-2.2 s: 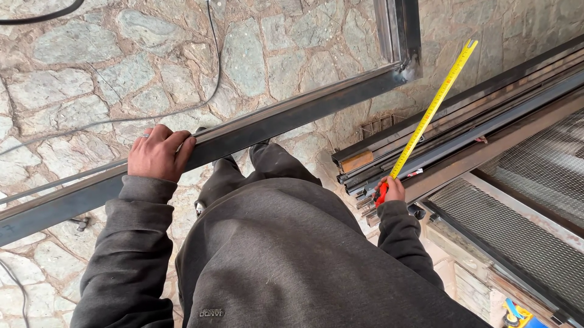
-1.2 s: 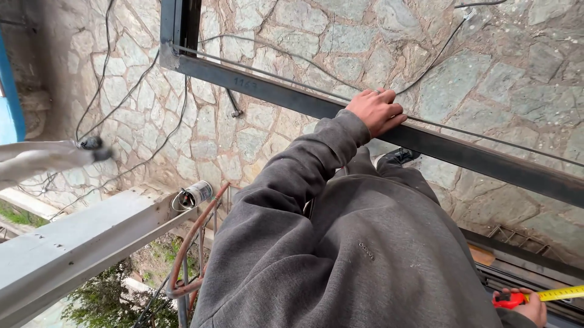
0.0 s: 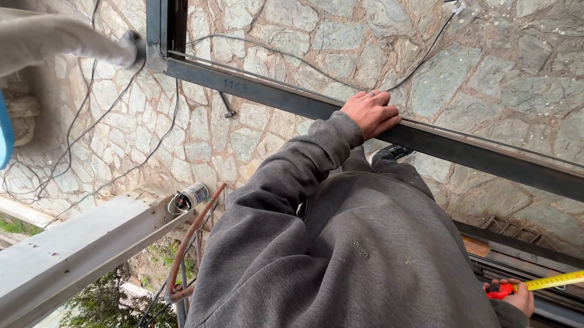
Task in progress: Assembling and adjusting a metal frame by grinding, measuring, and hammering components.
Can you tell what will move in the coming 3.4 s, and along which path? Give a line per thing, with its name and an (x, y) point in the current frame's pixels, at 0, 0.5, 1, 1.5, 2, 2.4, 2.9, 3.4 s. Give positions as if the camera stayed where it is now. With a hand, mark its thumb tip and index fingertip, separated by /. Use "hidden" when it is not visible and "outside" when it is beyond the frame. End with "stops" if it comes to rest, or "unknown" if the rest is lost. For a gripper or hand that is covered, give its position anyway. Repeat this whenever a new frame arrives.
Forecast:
red tape measure with yellow blade: (500, 291) (502, 292) (502, 293) (501, 292) (501, 291) (504, 297) (534, 289) outside
long thin metal rod: (405, 118) (408, 118) (411, 119) (409, 120) (407, 121) (414, 122) (478, 101) outside
left hand: (397, 121)/(390, 116) (394, 118)/(387, 115) (395, 121)/(390, 114) (396, 123)/(390, 117) (394, 122)/(388, 117) (401, 124)/(396, 117) (539, 134)/(524, 120) outside
right hand: (524, 282)/(516, 279) (527, 283)/(517, 280) (526, 283)/(516, 280) (526, 282)/(515, 279) (525, 281)/(515, 278) (530, 286)/(519, 283) (565, 290)/(555, 285) outside

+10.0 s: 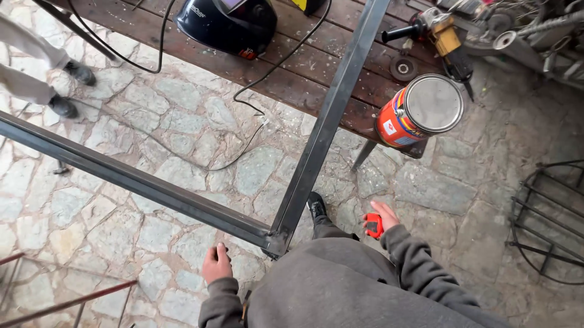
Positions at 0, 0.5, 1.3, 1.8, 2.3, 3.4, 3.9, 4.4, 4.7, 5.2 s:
red tape measure with yellow blade: (373, 225) (354, 136) (365, 95) (338, 106) hidden hidden hidden hidden hidden hidden
hammer with black handle: (60, 167) (60, 167) (60, 167) (60, 167) (60, 167) (60, 167) (60, 168) outside outside outside
left hand: (221, 242)/(227, 249) (228, 270)/(230, 273) (244, 321)/(247, 326) (159, 327)/outside (80, 232)/(66, 223) (43, 182)/(42, 178) (68, 177)/(68, 175) outside outside outside
right hand: (373, 202)/(369, 204) (347, 137)/(354, 126) (360, 97)/(369, 87) (339, 141)/(343, 131) (114, 161)/(108, 150) unknown

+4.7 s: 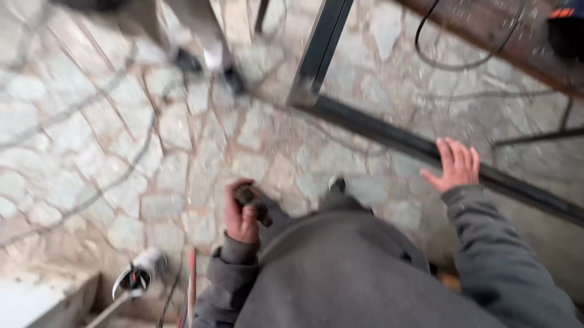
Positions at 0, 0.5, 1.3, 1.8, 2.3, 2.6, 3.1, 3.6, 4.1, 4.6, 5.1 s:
hammer with black handle: (253, 204) (367, 176) (433, 160) (436, 157) (426, 147) (402, 143) (388, 146) (504, 169) (521, 171) (546, 182) (503, 164)
left hand: (247, 210)/(242, 178) (368, 190)/(358, 178) (429, 169)/(419, 161) (433, 167)/(423, 161) (426, 154)/(415, 145) (404, 153)/(392, 150) (389, 150)/(383, 147) (494, 181)/(483, 168) (507, 179)/(501, 164) (533, 185)/(526, 170) (491, 173)/(486, 159)
right hand: (423, 165)/(442, 136) (427, 161)/(438, 132) (445, 168)/(469, 144) (445, 166)/(470, 140) (444, 168)/(466, 141) (444, 167)/(467, 141) (455, 174)/(476, 139) (507, 148)/(504, 151) (506, 148)/(503, 150) stops

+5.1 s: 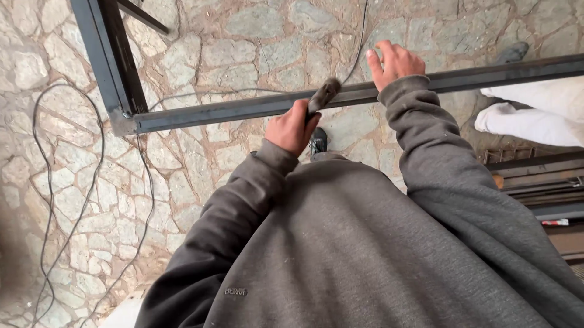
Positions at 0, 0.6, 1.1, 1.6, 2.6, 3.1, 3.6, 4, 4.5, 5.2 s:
hammer with black handle: (315, 106) (303, 107) (284, 111) (203, 105) (264, 166) (372, 127) (399, 138) (408, 125) (418, 97) (380, 116)
left hand: (319, 117)/(307, 103) (306, 120)/(294, 114) (292, 121)/(283, 111) (213, 108)/(203, 101) (200, 122)/(205, 88) (209, 116)/(208, 98) (209, 112)/(210, 100) (206, 112)/(209, 98) (342, 119)/(343, 71) (337, 115)/(339, 69)
right hand: (369, 53)/(378, 47) (369, 50)/(377, 44) (373, 48)/(382, 44) (359, 76)/(367, 64) (267, 155)/(286, 150) (354, 132)/(363, 135) (376, 137)/(387, 134) (388, 127)/(388, 134) (409, 103)/(414, 114) (375, 128)/(383, 132)

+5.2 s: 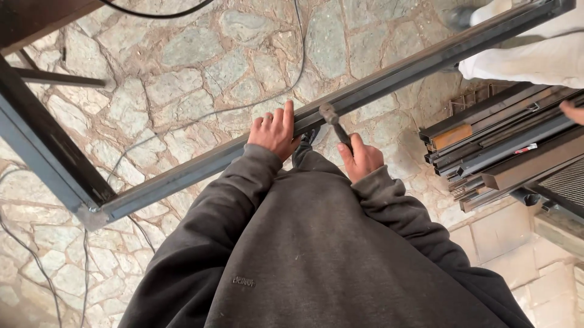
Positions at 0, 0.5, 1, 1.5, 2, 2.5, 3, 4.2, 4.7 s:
hammer with black handle: (340, 131) (342, 130) (339, 133) (326, 139) (301, 166) (63, 233) (61, 282) outside outside
left hand: (301, 139)/(287, 99) (292, 146)/(276, 104) (288, 145)/(275, 115) (288, 144)/(273, 119) (275, 167)/(259, 125) (61, 227)/(64, 208) (59, 282)/(53, 277) outside outside
right hand: (339, 145)/(349, 144) (339, 144)/(350, 143) (335, 145)/(346, 148) (321, 153)/(330, 153) (294, 182)/(305, 182) (226, 189)/(215, 185) (132, 202)/(116, 186) outside outside

